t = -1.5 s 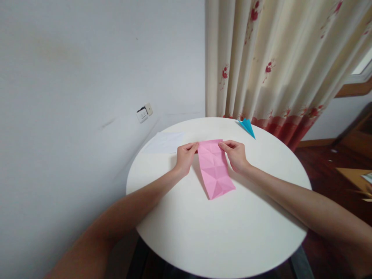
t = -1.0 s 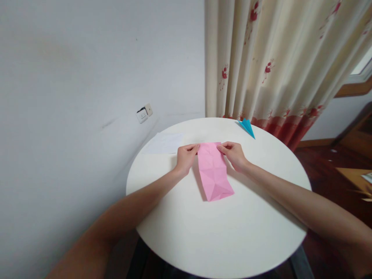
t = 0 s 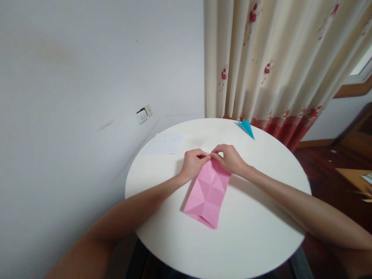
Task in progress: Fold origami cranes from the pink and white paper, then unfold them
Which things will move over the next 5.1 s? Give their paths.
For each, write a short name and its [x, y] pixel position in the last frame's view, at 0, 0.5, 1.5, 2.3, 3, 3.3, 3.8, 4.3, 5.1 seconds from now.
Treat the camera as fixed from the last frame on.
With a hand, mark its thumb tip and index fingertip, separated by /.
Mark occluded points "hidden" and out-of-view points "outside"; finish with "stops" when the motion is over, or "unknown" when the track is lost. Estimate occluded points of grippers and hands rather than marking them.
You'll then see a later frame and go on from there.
pink origami paper: [209, 190] [208, 190] [222, 168] [224, 160] [217, 169] [216, 171] [219, 173] [221, 170] [215, 169]
left hand: [211, 156]/[211, 159] [211, 155]/[212, 156] [210, 164]/[211, 167] [204, 177]/[201, 179] [207, 172]/[212, 163] [205, 173]/[211, 166] [201, 174]/[208, 166] [206, 168]/[204, 160] [201, 150]/[201, 155]
right hand: [212, 154]/[210, 157] [214, 155]/[212, 158] [229, 141]/[227, 143] [236, 140]/[236, 142] [228, 149]/[227, 151] [221, 153]/[216, 148] [209, 178]/[205, 159] [210, 166]/[212, 156] [213, 157]/[215, 157]

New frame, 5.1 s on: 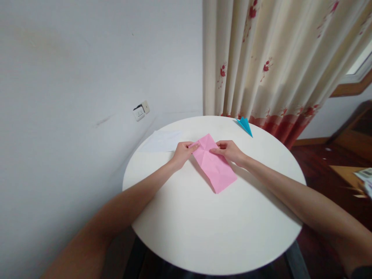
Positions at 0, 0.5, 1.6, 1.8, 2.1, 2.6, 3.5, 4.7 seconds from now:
pink origami paper: [213, 163] [212, 161] [211, 164] [213, 168] [212, 170] [214, 171] [218, 177] [219, 180]
left hand: [201, 144]/[200, 149] [203, 145]/[204, 149] [205, 145]/[204, 149] [207, 148]/[206, 151] [208, 149]/[206, 152] [201, 142]/[203, 152] [206, 146]/[211, 151] [206, 149]/[210, 157]
right hand: [212, 151]/[214, 151] [211, 145]/[215, 150] [211, 144]/[209, 147] [213, 142]/[216, 130] [212, 143]/[213, 142] [214, 142]/[215, 144] [210, 144]/[208, 148] [207, 146]/[210, 151]

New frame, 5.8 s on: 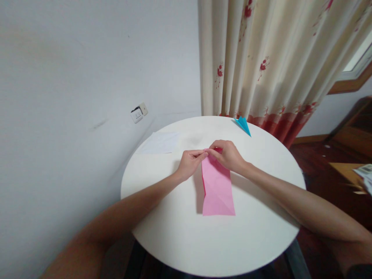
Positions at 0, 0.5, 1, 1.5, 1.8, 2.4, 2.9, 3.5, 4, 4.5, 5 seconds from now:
pink origami paper: [217, 183] [208, 178] [213, 173] [214, 172] [213, 171] [212, 172] [212, 171] [214, 171] [213, 171] [215, 172] [216, 182]
left hand: [208, 153]/[211, 154] [202, 148]/[204, 149] [200, 146]/[203, 147] [199, 145]/[203, 146] [199, 145]/[202, 145] [199, 144]/[202, 145] [199, 145]/[202, 147] [199, 145]/[202, 146] [199, 145]/[203, 146] [200, 146]/[203, 150] [210, 153]/[210, 154]
right hand: [207, 150]/[210, 155] [208, 153]/[208, 151] [215, 144]/[215, 150] [221, 140]/[222, 151] [222, 140]/[218, 143] [218, 142]/[217, 151] [228, 136]/[220, 147] [222, 139]/[227, 152] [221, 140]/[224, 151] [224, 140]/[223, 149] [214, 148]/[211, 155]

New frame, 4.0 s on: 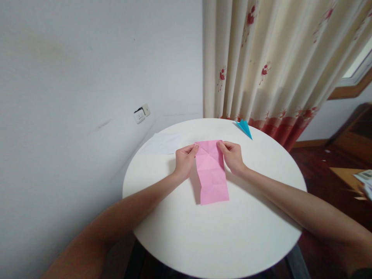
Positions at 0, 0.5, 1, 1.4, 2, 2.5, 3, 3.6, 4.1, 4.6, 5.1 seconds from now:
pink origami paper: [212, 172] [214, 173] [214, 182] [215, 174] [214, 174] [213, 182] [219, 186] [218, 184] [216, 184] [216, 182] [199, 164]
left hand: [199, 146]/[202, 148] [199, 148]/[202, 151] [209, 154]/[209, 156] [205, 151]/[204, 155] [203, 151]/[199, 156] [205, 155]/[204, 158] [208, 159]/[202, 163] [206, 156]/[205, 159] [206, 156]/[205, 158] [205, 154]/[205, 156] [189, 143]/[188, 144]
right hand: [219, 142]/[222, 153] [222, 142]/[221, 151] [213, 149]/[210, 157] [221, 143]/[219, 151] [214, 147]/[212, 150] [208, 151]/[208, 157] [207, 154]/[207, 161] [208, 156]/[210, 164] [209, 157]/[207, 161] [209, 157]/[208, 162] [214, 156]/[213, 160]

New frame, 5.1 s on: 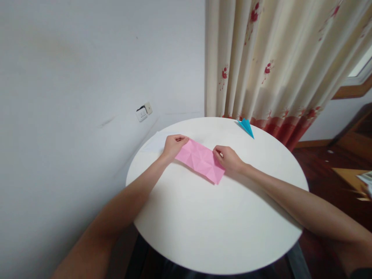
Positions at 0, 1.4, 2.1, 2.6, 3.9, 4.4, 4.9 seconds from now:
pink origami paper: [200, 160] [214, 163] [210, 163] [210, 163] [210, 163] [210, 164] [206, 165]
left hand: [190, 139]/[189, 140] [211, 171]/[220, 162] [206, 166]/[216, 162] unknown
right hand: [215, 153]/[215, 157] [223, 166]/[216, 152] [229, 169]/[221, 151] [229, 170]/[220, 152] [212, 161]/[209, 151] [219, 154]/[220, 151] [217, 154]/[220, 155]

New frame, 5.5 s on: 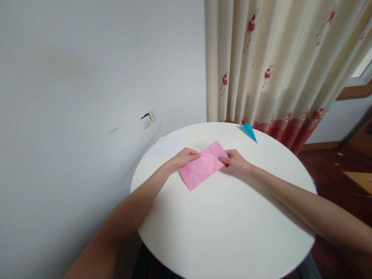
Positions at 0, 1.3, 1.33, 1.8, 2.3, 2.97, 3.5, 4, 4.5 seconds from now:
pink origami paper: [204, 165] [203, 165] [203, 164] [204, 160] [203, 159] [203, 167] [203, 173] [200, 179] [199, 171]
left hand: [203, 157]/[203, 160] [201, 154]/[204, 150] [201, 154]/[204, 149] [201, 153]/[204, 149] [200, 152]/[200, 145] [205, 155]/[205, 155] [206, 157]/[205, 161] [208, 165]/[207, 167] [203, 159]/[202, 160]
right hand: [217, 158]/[222, 163] [221, 155]/[216, 155] [221, 155]/[216, 154] [222, 150]/[221, 138] [219, 152]/[217, 144] [216, 158]/[217, 159] [215, 163]/[220, 167] [214, 165]/[219, 169] [231, 145]/[235, 151]

